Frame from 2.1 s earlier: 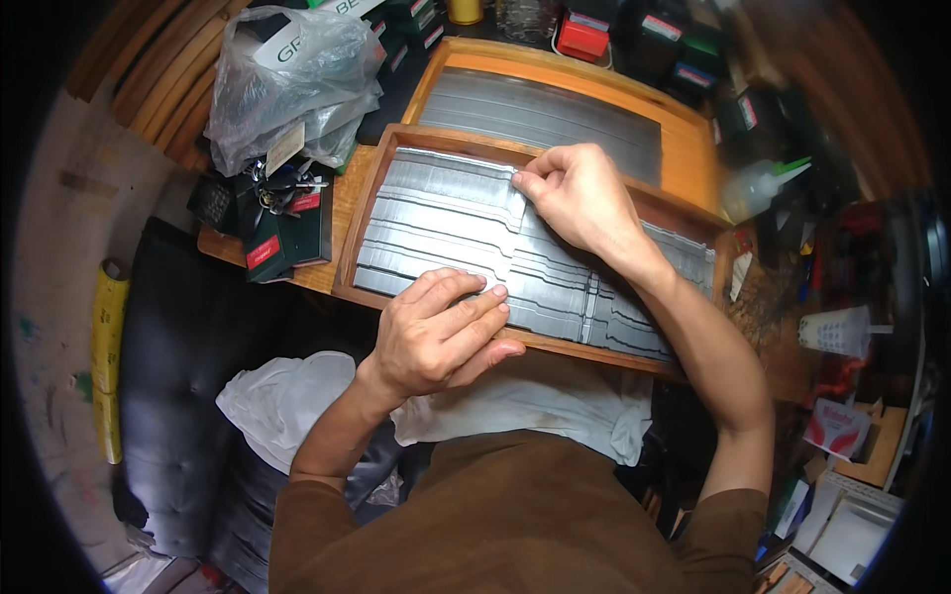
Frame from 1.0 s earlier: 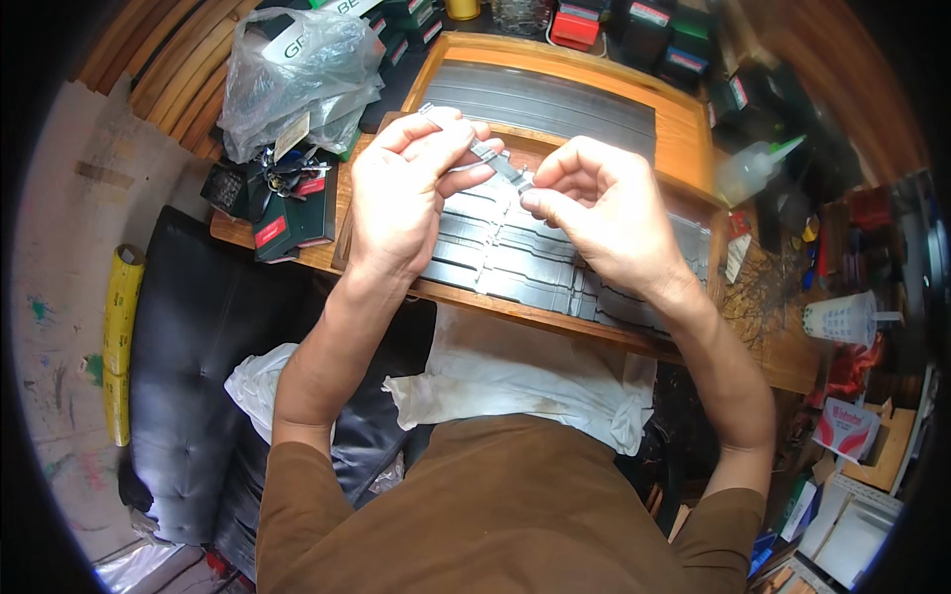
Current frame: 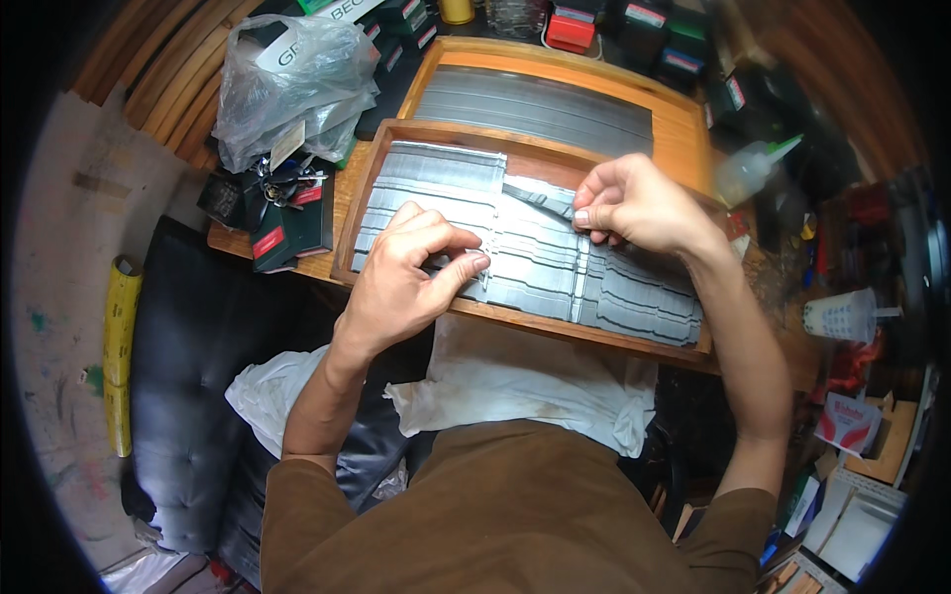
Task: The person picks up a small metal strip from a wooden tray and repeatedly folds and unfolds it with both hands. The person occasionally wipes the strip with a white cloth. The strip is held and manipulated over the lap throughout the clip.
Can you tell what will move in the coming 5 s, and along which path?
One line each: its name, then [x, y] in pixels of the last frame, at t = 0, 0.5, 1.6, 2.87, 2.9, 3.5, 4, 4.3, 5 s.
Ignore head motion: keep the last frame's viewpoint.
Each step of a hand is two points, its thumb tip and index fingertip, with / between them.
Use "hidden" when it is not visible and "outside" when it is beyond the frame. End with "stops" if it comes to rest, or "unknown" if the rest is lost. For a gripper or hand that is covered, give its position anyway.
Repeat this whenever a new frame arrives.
stack of thin metal needles forming a wide strip: hidden [479, 214] [505, 341] [569, 395] [568, 395] [564, 421] [564, 419] [567, 424] [572, 432]
narrow strip of metal needles: [541, 200] [541, 199] [553, 315] hidden hidden hidden hidden hidden hidden
left hand: [483, 265]/[476, 244] [451, 175]/[444, 149] [491, 294]/[514, 268] [601, 369]/[607, 359] [601, 370]/[606, 359] [593, 401]/[603, 376] [592, 402]/[602, 377] [595, 404]/[605, 379] [603, 409]/[614, 385]
right hand: [579, 215]/[582, 213] [578, 216]/[579, 212] [595, 384]/[599, 375] [551, 456]/[557, 442] [551, 456]/[556, 443] [732, 419]/[686, 379] unknown

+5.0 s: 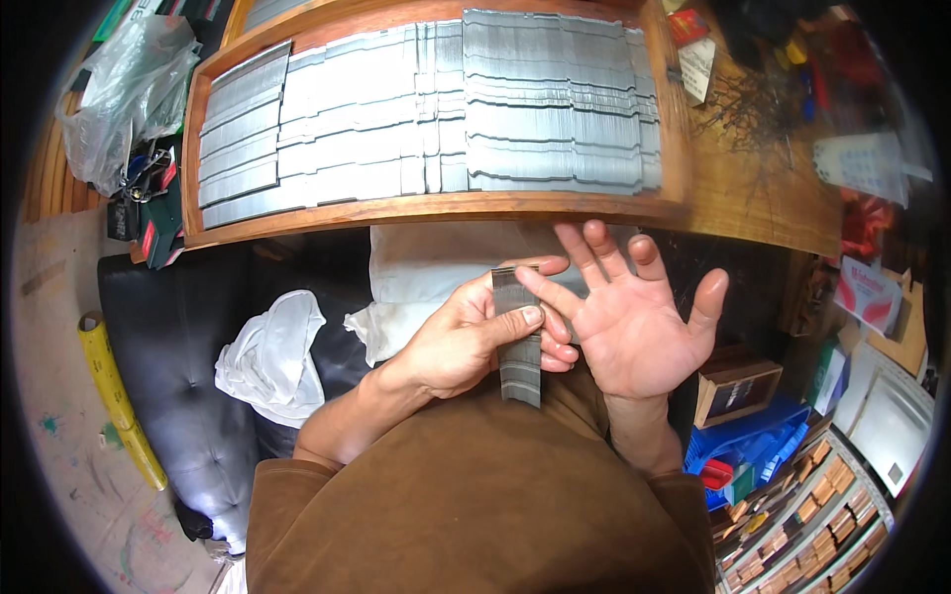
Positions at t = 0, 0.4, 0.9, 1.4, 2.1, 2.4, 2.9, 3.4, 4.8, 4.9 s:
stack of thin metal needles forming a wide strip: [519, 337] [518, 335] [521, 337] [498, 286] [543, 283] [571, 317] [567, 315] [565, 304] [518, 309] [518, 312]
stained white cloth: [453, 270] [453, 270] [453, 270] [453, 270] [517, 262] [518, 265] [508, 263] [509, 260] [467, 263] [467, 263]
left hand: [540, 305]/[560, 266] [539, 303]/[556, 263] [538, 305]/[556, 268] [496, 242]/[516, 229] [562, 278]/[572, 269] [589, 306]/[602, 296] [588, 311]/[602, 298] [583, 304]/[592, 302] [543, 318]/[561, 322] [541, 323]/[562, 325]
right hand: [725, 279]/[648, 245] [729, 287]/[649, 264] [717, 286]/[642, 265] [510, 364]/[508, 347] [621, 271]/[619, 274] [597, 292]/[588, 294] [581, 268]/[582, 267] [624, 246]/[607, 263] [524, 270]/[520, 272] [522, 272]/[516, 264]

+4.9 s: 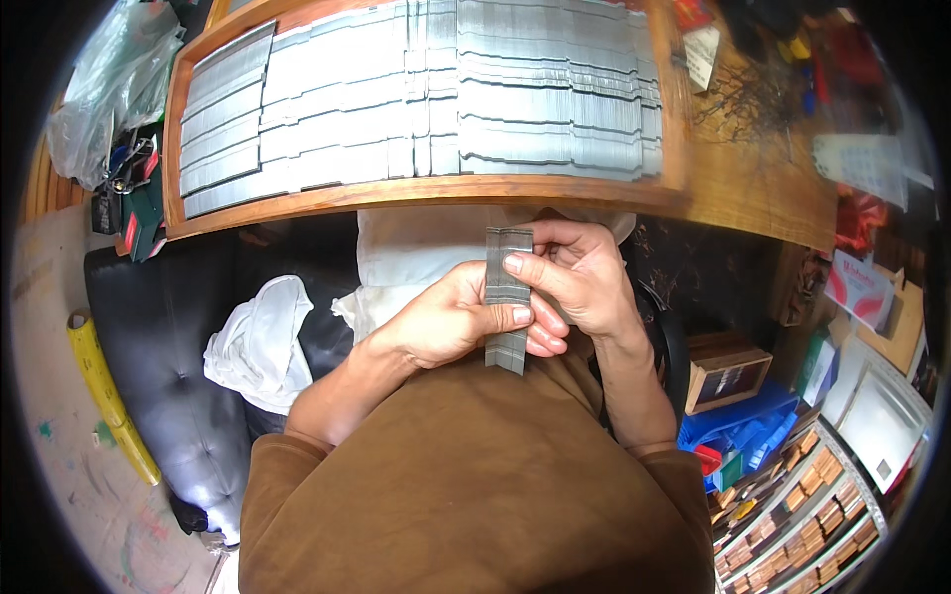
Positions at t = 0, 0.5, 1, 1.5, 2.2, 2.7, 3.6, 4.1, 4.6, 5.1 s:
stack of thin metal needles forming a wide strip: [508, 298] [509, 305] [507, 302] [494, 302] [517, 277] [514, 281] [517, 277] [502, 307] [490, 317] [484, 280]
left hand: [533, 310]/[554, 312] [534, 318]/[551, 320] [529, 318]/[549, 322] [517, 312]/[540, 297] [538, 276]/[565, 260] [524, 252]/[527, 243] [538, 252]/[539, 250] [523, 275]/[528, 271] [507, 289]/[518, 281] [504, 248]/[509, 247]
right hand: [513, 257]/[506, 249] [511, 244]/[509, 254] [502, 265]/[499, 262] [538, 279]/[569, 249] [506, 361]/[505, 347] [499, 365]/[499, 351] [499, 361]/[501, 347] [548, 313]/[547, 288] [506, 266]/[503, 244] [503, 226]/[500, 217]

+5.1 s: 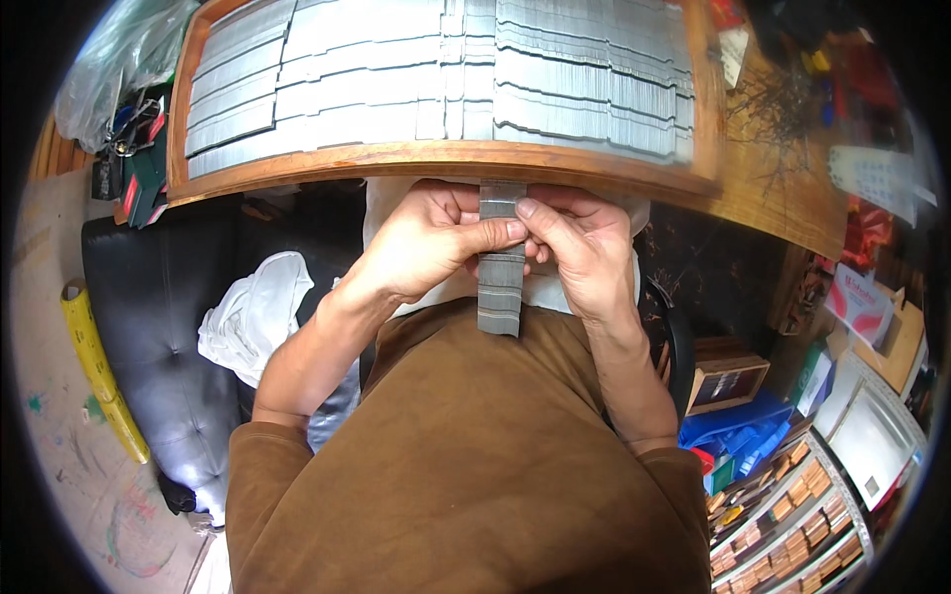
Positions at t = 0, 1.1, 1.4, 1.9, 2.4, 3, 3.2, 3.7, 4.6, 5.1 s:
right hand: [524, 205]/[520, 197] [524, 202]/[519, 205] [526, 203]/[520, 205] [527, 203]/[521, 205] [531, 202]/[521, 206] [528, 204]/[520, 205] [543, 206]/[533, 209] [827, 207]/[815, 201] [528, 205]/[518, 210] [527, 204]/[516, 205]

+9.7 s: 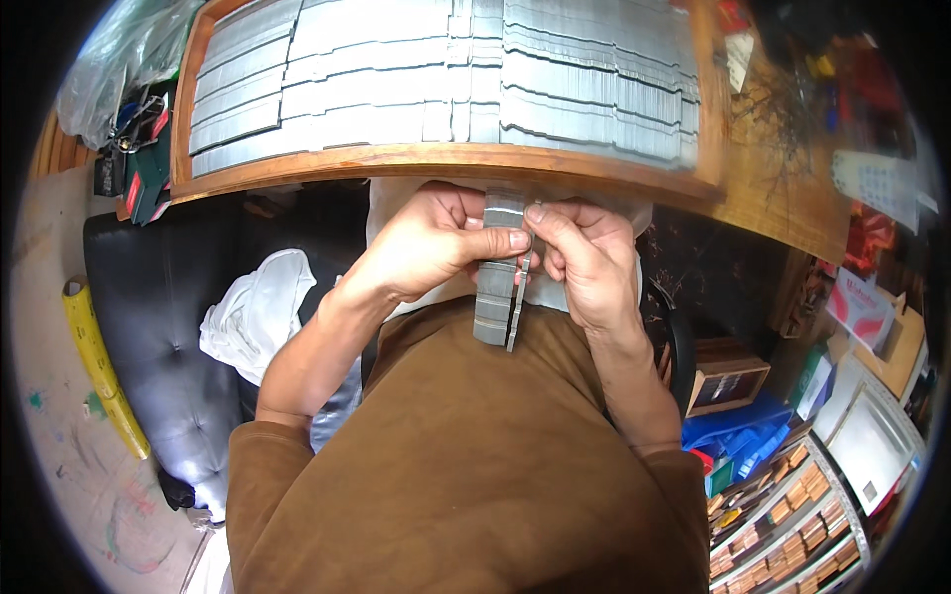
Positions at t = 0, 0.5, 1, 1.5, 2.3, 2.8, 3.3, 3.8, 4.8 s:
right hand: [536, 210]/[526, 213] [528, 201]/[519, 208] [523, 202]/[518, 203] [525, 202]/[518, 202] [526, 203]/[519, 203] [529, 206]/[520, 209] [696, 218]/[684, 222] [557, 226]/[551, 229] [518, 208]/[511, 206]

